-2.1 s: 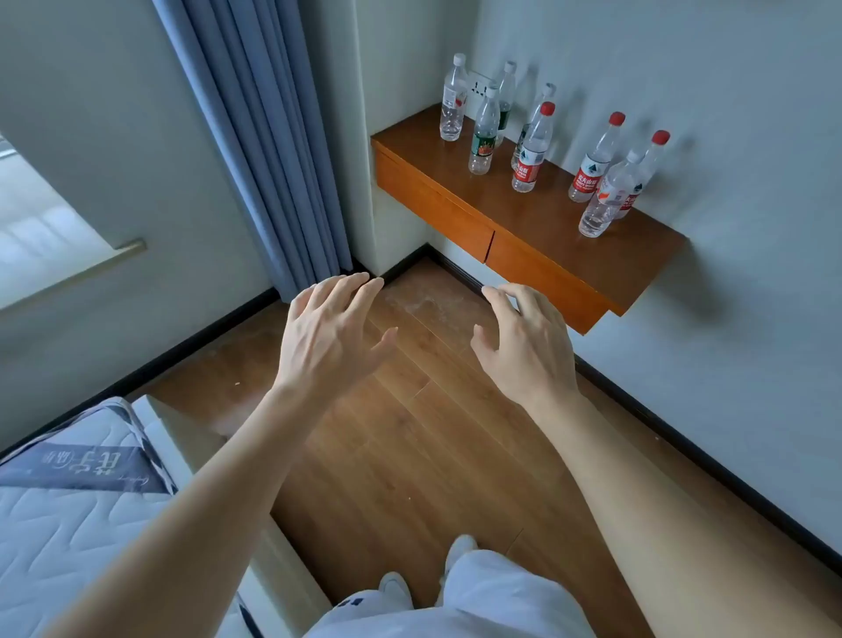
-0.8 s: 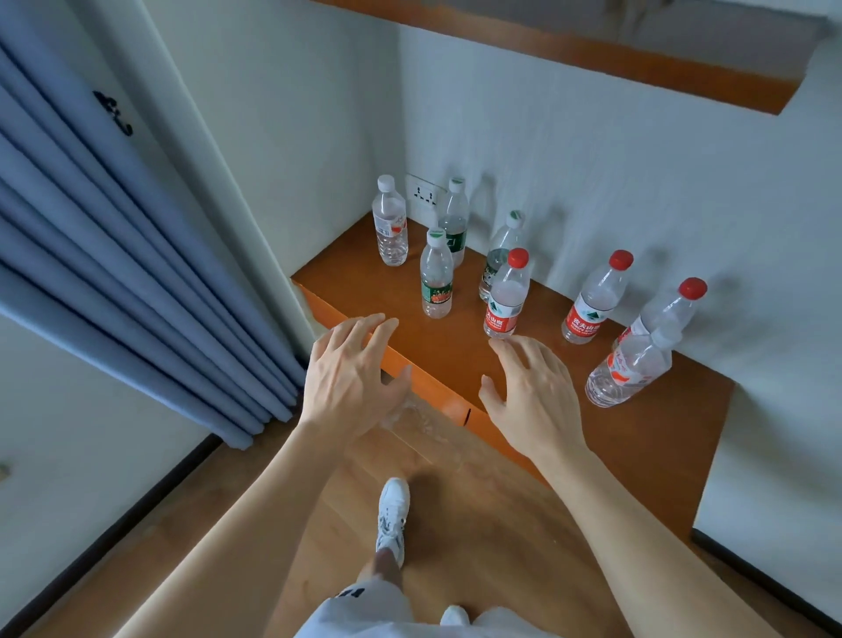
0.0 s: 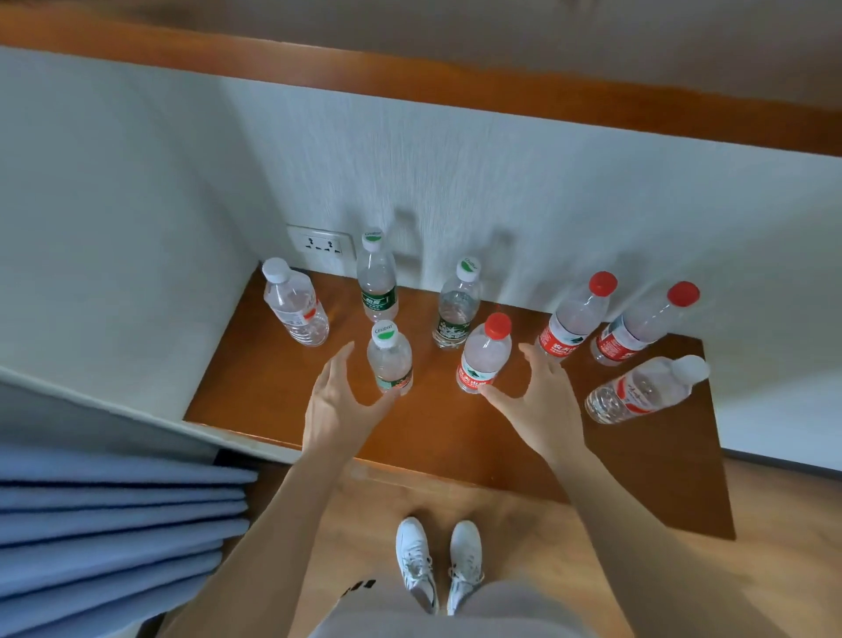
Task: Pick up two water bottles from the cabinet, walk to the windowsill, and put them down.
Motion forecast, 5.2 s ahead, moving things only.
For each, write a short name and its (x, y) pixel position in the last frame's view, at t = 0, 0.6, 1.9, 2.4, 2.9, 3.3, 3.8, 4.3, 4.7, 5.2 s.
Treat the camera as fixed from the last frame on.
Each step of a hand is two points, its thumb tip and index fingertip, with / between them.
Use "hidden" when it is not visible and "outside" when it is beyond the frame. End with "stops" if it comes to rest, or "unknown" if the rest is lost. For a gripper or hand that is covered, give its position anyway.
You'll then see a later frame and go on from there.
water bottle with green and orange label: (389, 359) (392, 352) (171, 446) outside hidden hidden hidden hidden hidden hidden
red-capped water bottle with red label: (483, 355) (483, 352) (318, 344) outside outside hidden hidden hidden hidden hidden
left hand: (400, 392)/(350, 345) (424, 361)/(383, 329) (211, 404)/(150, 399) outside unknown
right hand: (479, 386)/(519, 346) (458, 351)/(501, 332) (273, 364)/(292, 285) outside unknown

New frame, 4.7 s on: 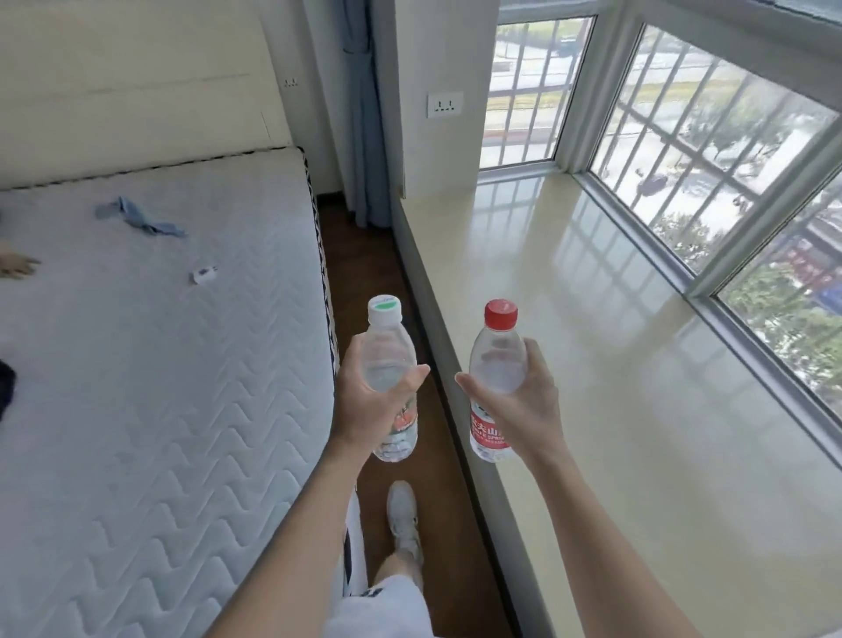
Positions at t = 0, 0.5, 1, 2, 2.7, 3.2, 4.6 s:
water bottle with green and orange label: (391, 378) (327, 216) (317, 154) (425, 100) (479, 169) (501, 188) (493, 148)
red-capped water bottle with red label: (496, 380) (414, 220) (391, 164) (465, 105) (494, 180) (514, 199) (508, 182)
left hand: (423, 369)/(390, 336) (352, 209)/(328, 190) (335, 148)/(318, 135) (438, 93)/(432, 98) (479, 166)/(484, 162) (498, 192)/(509, 183) (504, 113)/(524, 99)
right hand: (455, 376)/(493, 350) (385, 210)/(409, 199) (366, 155)/(384, 144) (449, 95)/(469, 98) (483, 174)/(498, 182) (501, 195)/(520, 197) (522, 144)/(543, 132)

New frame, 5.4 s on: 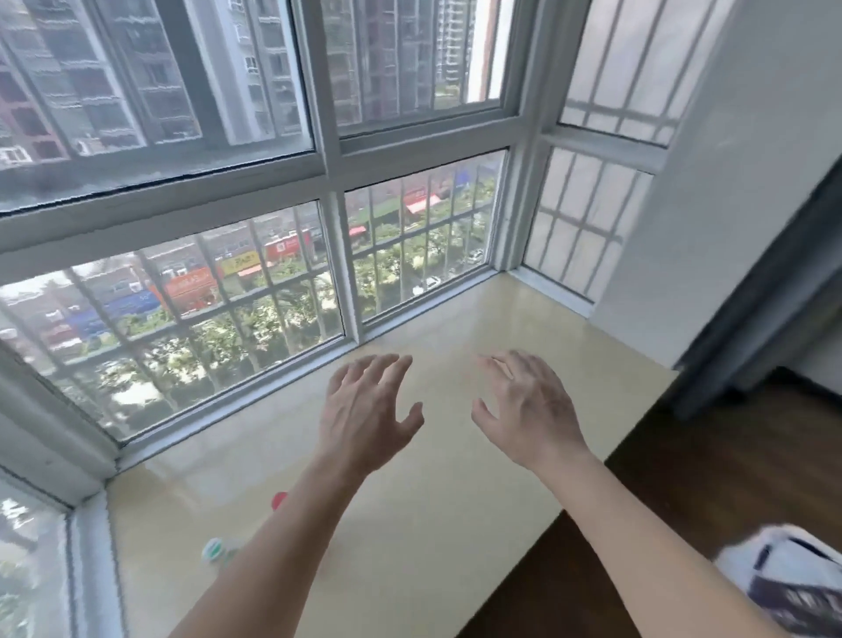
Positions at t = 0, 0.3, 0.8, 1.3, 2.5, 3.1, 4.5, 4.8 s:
left hand: (419, 406)/(404, 361) (569, 448)/(563, 394) (754, 479)/(749, 429) outside outside outside outside outside
right hand: (479, 404)/(483, 366) (654, 476)/(669, 436) outside outside outside outside outside outside

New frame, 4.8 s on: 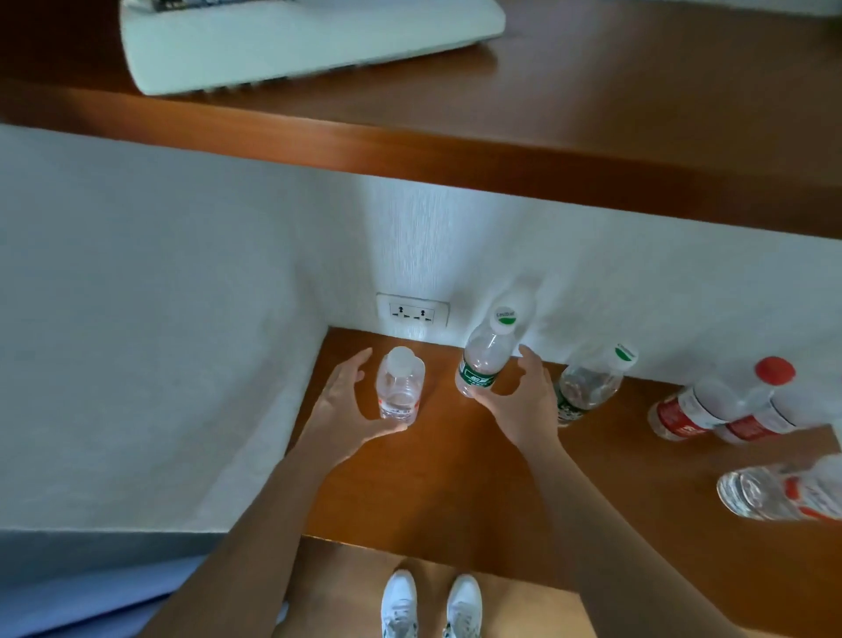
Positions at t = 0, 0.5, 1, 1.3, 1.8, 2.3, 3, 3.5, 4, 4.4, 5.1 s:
white-capped water bottle with red and white label: (400, 384) (402, 377) (388, 336) (351, 339) (151, 543) hidden hidden hidden hidden hidden hidden
water bottle with green label: (485, 353) (482, 354) (518, 328) (486, 319) (289, 433) outside hidden hidden hidden hidden hidden
left hand: (412, 427)/(371, 351) (435, 401)/(400, 352) (438, 331)/(380, 288) (399, 318)/(335, 277) (203, 506)/(96, 498) unknown
right hand: (468, 389)/(520, 346) (453, 368)/(483, 337) (476, 321)/(520, 279) (437, 323)/(483, 270) (232, 486)/(251, 393) outside unknown

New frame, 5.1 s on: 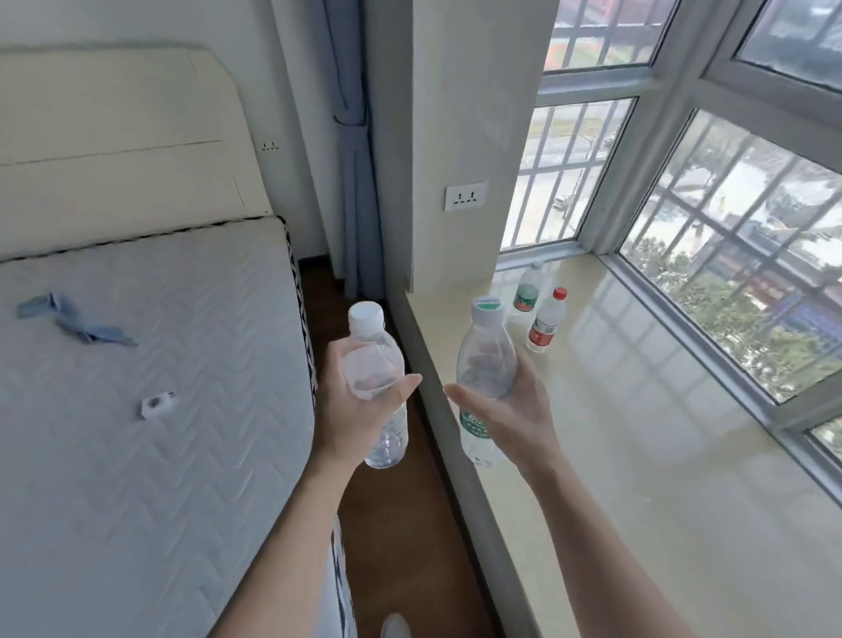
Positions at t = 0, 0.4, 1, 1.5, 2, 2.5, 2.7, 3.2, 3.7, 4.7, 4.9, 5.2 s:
white-capped water bottle with red and white label: (376, 384) (413, 261) (539, 177) (611, 241) (606, 308) (597, 330) (597, 334) (596, 341) (596, 341) (596, 341) hidden hidden
water bottle with green label: (484, 381) (494, 296) (592, 220) (648, 291) (626, 357) (623, 380) (624, 386) (627, 393) (627, 393) (627, 393) (627, 393) hidden
left hand: (416, 381)/(373, 348) (446, 288)/(413, 258) (551, 220)/(532, 205) (606, 295)/(609, 283) (598, 358)/(605, 339) (587, 377)/(597, 355) (585, 382)/(597, 357) (542, 369)/(565, 350) (626, 299)/(655, 280) (698, 507)/(787, 545) (674, 609)/outside outside
right hand: (448, 387)/(476, 357) (465, 308)/(493, 290) (563, 237)/(590, 239) (619, 309)/(650, 320) (601, 368)/(628, 383) (599, 390)/(628, 406) (600, 393)/(631, 412) (593, 420)/(639, 429) (676, 354)/(706, 351) (676, 592)/outside outside outside

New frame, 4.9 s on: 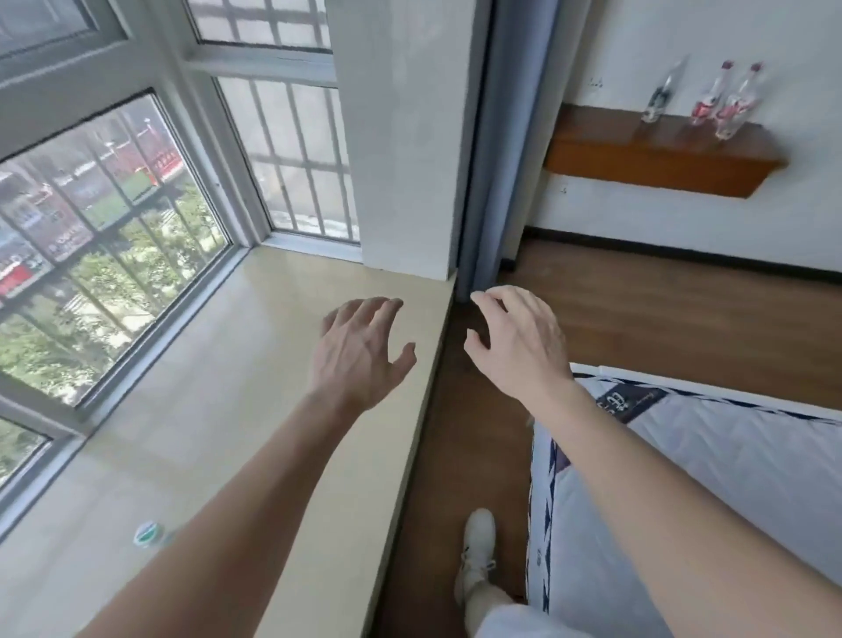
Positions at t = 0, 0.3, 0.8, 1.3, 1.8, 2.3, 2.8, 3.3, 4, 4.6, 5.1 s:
water bottle with green label: (662, 93) (662, 93) (662, 93) (662, 93) (662, 93) (662, 93) (662, 93) (662, 93) (662, 93) (664, 89) (679, 53)
red-capped water bottle with red label: (709, 95) (709, 95) (709, 95) (709, 95) (709, 95) (709, 95) (709, 95) (709, 95) (709, 95) (703, 88) (713, 55)
left hand: (409, 347)/(393, 307) (487, 292)/(479, 258) (563, 203)/(554, 180) (584, 148)/(575, 137) (613, 109)/(612, 97) (657, 95)/(657, 83) (695, 75)/(692, 66) (681, 76)/(675, 68) (675, 91)/(656, 83) (681, 85)/(669, 82) (695, 45)/(685, 41)
right hand: (480, 334)/(485, 309) (549, 294)/(556, 273) (606, 209)/(613, 194) (614, 162)/(622, 151) (630, 120)/(645, 112) (678, 103)/(693, 94) (718, 84)/(729, 80) (712, 82)/(719, 77) (700, 99)/(723, 92) (693, 92)/(708, 86) (703, 54)/(721, 47)

